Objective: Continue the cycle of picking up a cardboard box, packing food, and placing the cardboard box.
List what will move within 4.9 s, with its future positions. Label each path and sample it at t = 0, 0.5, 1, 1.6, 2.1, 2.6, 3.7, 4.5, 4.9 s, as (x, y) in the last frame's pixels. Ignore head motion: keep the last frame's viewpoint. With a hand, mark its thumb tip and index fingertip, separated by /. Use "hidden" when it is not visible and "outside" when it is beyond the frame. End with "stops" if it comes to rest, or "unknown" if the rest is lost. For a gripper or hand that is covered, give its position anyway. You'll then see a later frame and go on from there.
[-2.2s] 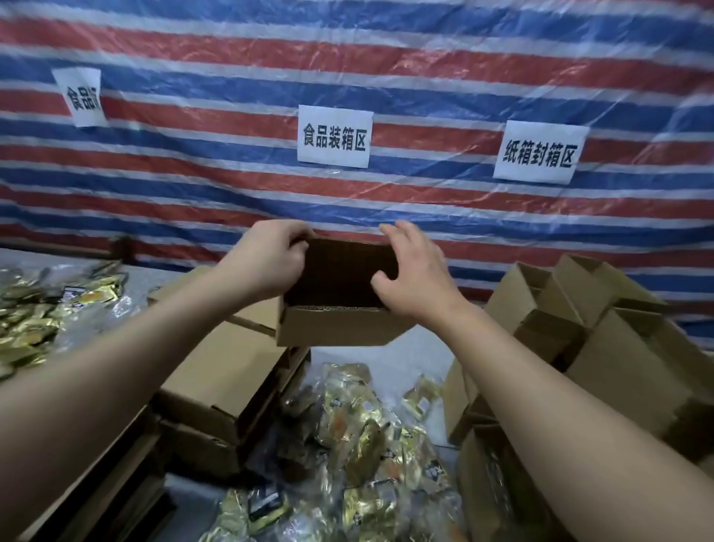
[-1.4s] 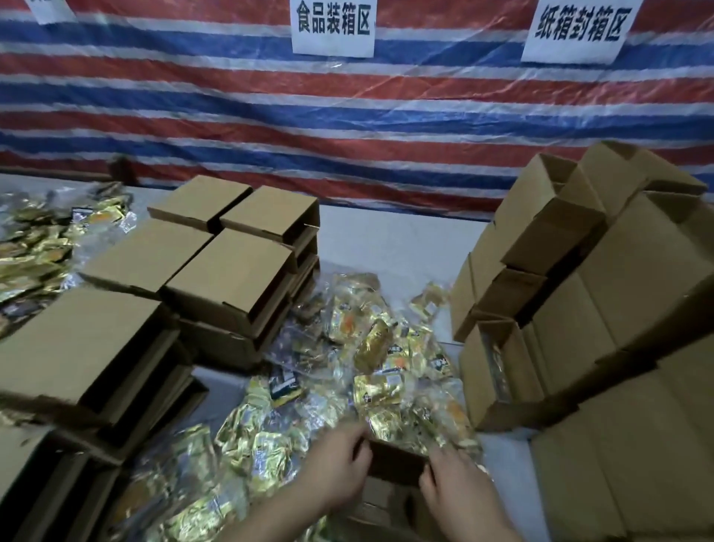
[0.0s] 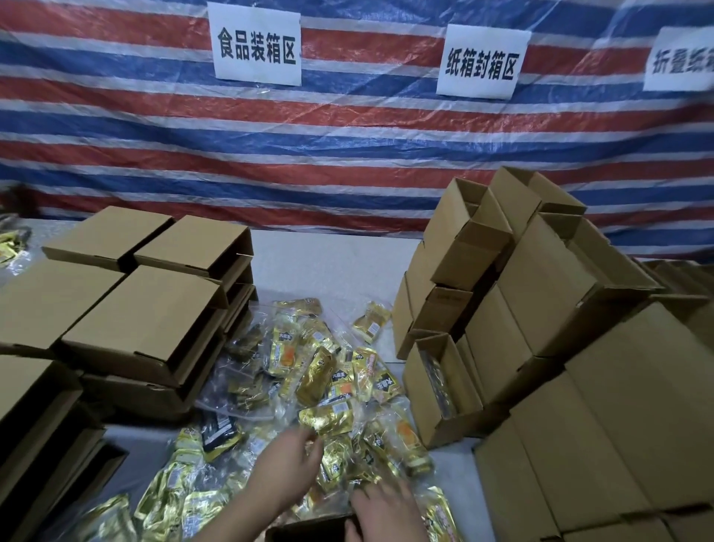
small open cardboard box: (312, 531) (340, 515) hidden hidden outside outside outside outside outside
clear bag of gold snack packets: (317, 375) (317, 375) (324, 367) (307, 349) (352, 361) (404, 429) outside outside outside
left hand: (324, 432)/(322, 439) (352, 422)/(346, 376) (317, 401)/(305, 363) (320, 377)/(296, 364) (369, 391)/(341, 365) outside/(336, 525) (307, 535)/(312, 530) (299, 534)/outside outside
right hand: (346, 516)/(352, 486) (358, 501)/(356, 483) outside/(370, 522) (363, 511)/(370, 492) (363, 373)/(364, 358) (397, 403)/(371, 404) outside outside outside

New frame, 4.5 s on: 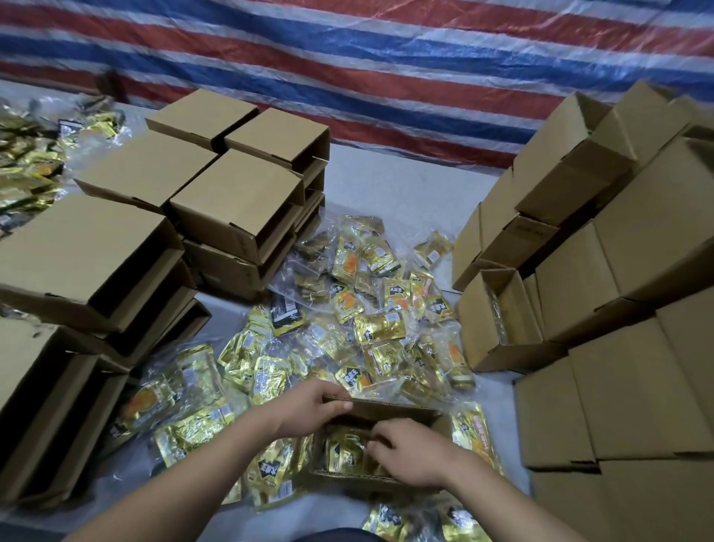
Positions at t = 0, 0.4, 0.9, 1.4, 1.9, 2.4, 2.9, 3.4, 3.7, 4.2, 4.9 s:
small open cardboard box: (377, 445) (364, 466) (359, 479) (359, 479) (359, 479) (359, 479) (359, 479) (359, 479) (355, 491) (362, 479) (356, 479)
clear bag of gold snack packets: (351, 453) (339, 468) (345, 481) (345, 481) (345, 481) (345, 481) (345, 481) (345, 481) (345, 481) hidden hidden
clear bag of gold snack packets: (390, 392) (390, 392) (390, 392) (430, 418) (439, 365) (408, 309) (393, 310) (389, 405) (340, 479) (329, 474) (329, 475)
left hand: (351, 401)/(349, 411) (342, 423)/(343, 428) (378, 406)/(370, 402) (378, 435)/(370, 421) (384, 369)/(386, 353) (394, 262)/(411, 283) (356, 247)/(370, 267) (338, 368)/(340, 367) (326, 433)/(329, 428) (330, 423)/(331, 426) (322, 424)/(325, 433)
right hand: (365, 443)/(371, 453) (362, 465)/(366, 465) (411, 399)/(409, 414) (446, 408)/(444, 425) (418, 407)/(437, 352) (383, 360)/(402, 277) (375, 333)/(394, 274) (375, 406)/(365, 370) (341, 481)/(334, 452) (333, 484)/(335, 462) (335, 467)/(338, 484)

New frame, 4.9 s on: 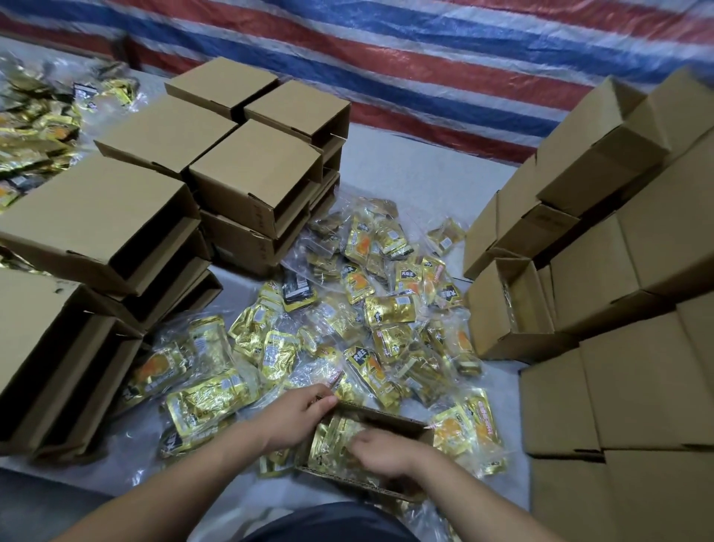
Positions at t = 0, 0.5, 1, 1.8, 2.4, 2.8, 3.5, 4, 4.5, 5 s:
small open cardboard box: (366, 450) (367, 451) (390, 405) (567, 272) (565, 262) stops
small open cardboard box: (255, 173) (255, 173) (255, 173) (255, 173) (255, 173) (255, 173) (255, 173) (255, 173) (255, 173) (265, 162)
clear bag of gold snack packets: (340, 445) (577, 259) stops
left hand: (334, 396)/(337, 405) (338, 396)/(341, 406) (366, 334)/(361, 334) (556, 271)/(530, 268) (560, 254)/(530, 257) (564, 253)/(531, 259) (483, 250)/(475, 274) (352, 299)/(348, 316) (307, 214)/(273, 164) (277, 214)/(277, 158)
right hand: (345, 438)/(346, 455) (379, 417)/(379, 386) (427, 386)/(410, 387) (606, 285)/(594, 288) (599, 271)/(596, 268) (603, 268)/(601, 265) (523, 243)/(520, 236) (394, 322)/(391, 318) (328, 275)/(346, 236) (333, 194)/(353, 153)

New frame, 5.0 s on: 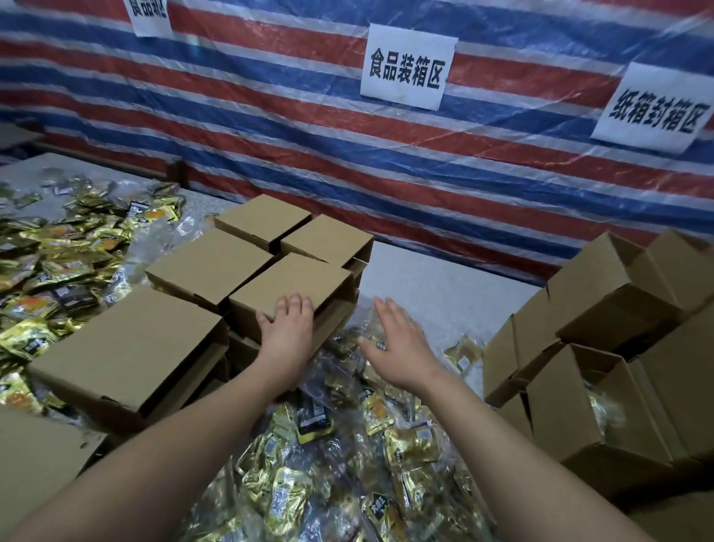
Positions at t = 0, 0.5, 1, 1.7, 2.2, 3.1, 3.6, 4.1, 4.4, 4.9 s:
small open cardboard box: (292, 293) (397, 358) (444, 475) outside outside outside outside outside outside outside
clear bag of gold snack packets: (411, 445) (411, 445) (411, 445) (411, 445) (411, 445) (418, 432) (448, 434) (471, 433) (481, 484) outside
left hand: (300, 344)/(304, 291) (349, 311)/(361, 316) (414, 414)/(410, 420) (393, 536)/(388, 533) (420, 461)/(403, 433) (421, 450)/(395, 411) (476, 420)/(452, 435) (459, 397)/(446, 379) (440, 472)/(425, 449) outside
right hand: (359, 335)/(377, 294) (420, 320)/(411, 320) (475, 435)/(476, 440) outside outside outside/(433, 540) (478, 434)/(437, 444) (498, 408)/(452, 396) (489, 469)/(467, 472) outside

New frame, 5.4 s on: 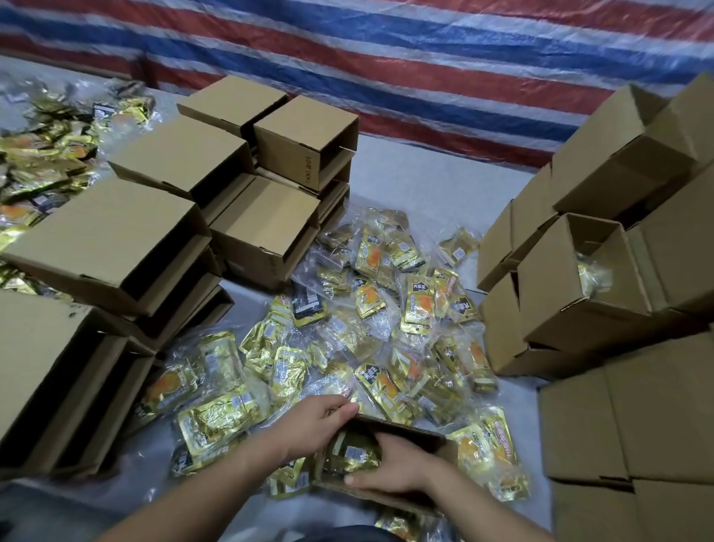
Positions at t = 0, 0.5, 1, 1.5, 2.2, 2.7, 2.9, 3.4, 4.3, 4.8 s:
clear bag of gold snack packets: (355, 455) (342, 457) (359, 449) (380, 456) stops
clear bag of gold snack packets: (438, 399) (438, 399) (438, 399) (438, 399) (438, 399) (439, 406) (439, 386) (394, 381) (441, 275) (453, 274)
left hand: (355, 405)/(352, 422) (351, 403)/(349, 419) (356, 400)/(352, 418) (383, 391)/(373, 405) (416, 395)/(449, 377) (414, 396)/(423, 389) (410, 372)/(406, 363) (371, 394)/(360, 376) (439, 309)/(433, 272) (439, 244)/(450, 244)
right hand: (345, 479)/(356, 432) (344, 442)/(348, 459) (362, 453)/(376, 469) (409, 418)/(410, 403) (487, 394)/(484, 383) (485, 405)/(479, 399) (481, 399)/(475, 396) (428, 393)/(425, 396) (416, 296)/(431, 281) (419, 292)/(457, 262)

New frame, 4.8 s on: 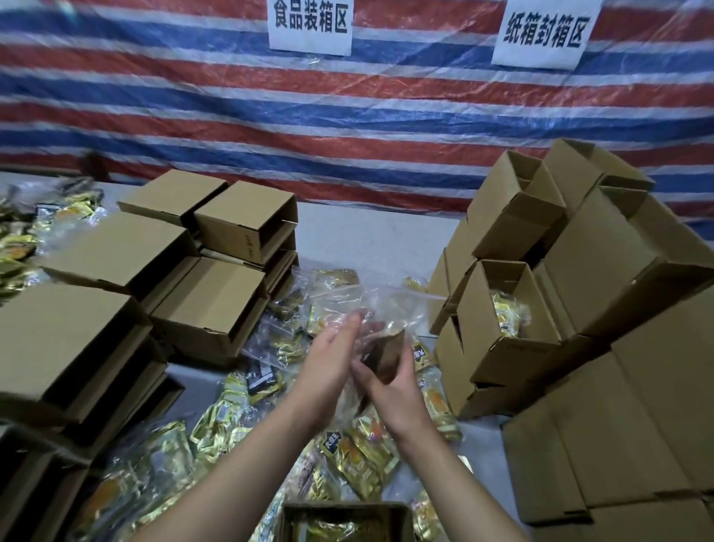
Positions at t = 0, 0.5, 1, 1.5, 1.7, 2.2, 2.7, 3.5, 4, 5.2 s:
small open cardboard box: (346, 523) (346, 523) outside outside outside outside outside outside (354, 538) (383, 500)
clear bag of gold snack packets: (377, 341) (389, 361) outside outside outside outside outside (369, 529) outside (385, 497)
left hand: (360, 315)/(373, 312) (377, 326)/(372, 305) (311, 511)/(311, 489) (306, 498)/(309, 498) (304, 495)/(305, 497) (309, 496)/(312, 498) (305, 500)/(308, 500) (311, 497)/(312, 500) (311, 490)/(311, 496) (375, 425)/(371, 426)
right hand: (344, 365)/(388, 324) (350, 373)/(359, 340) outside outside outside outside/(336, 525) outside (298, 539)/(298, 539) (317, 536)/(316, 523) (429, 477)/(406, 454)

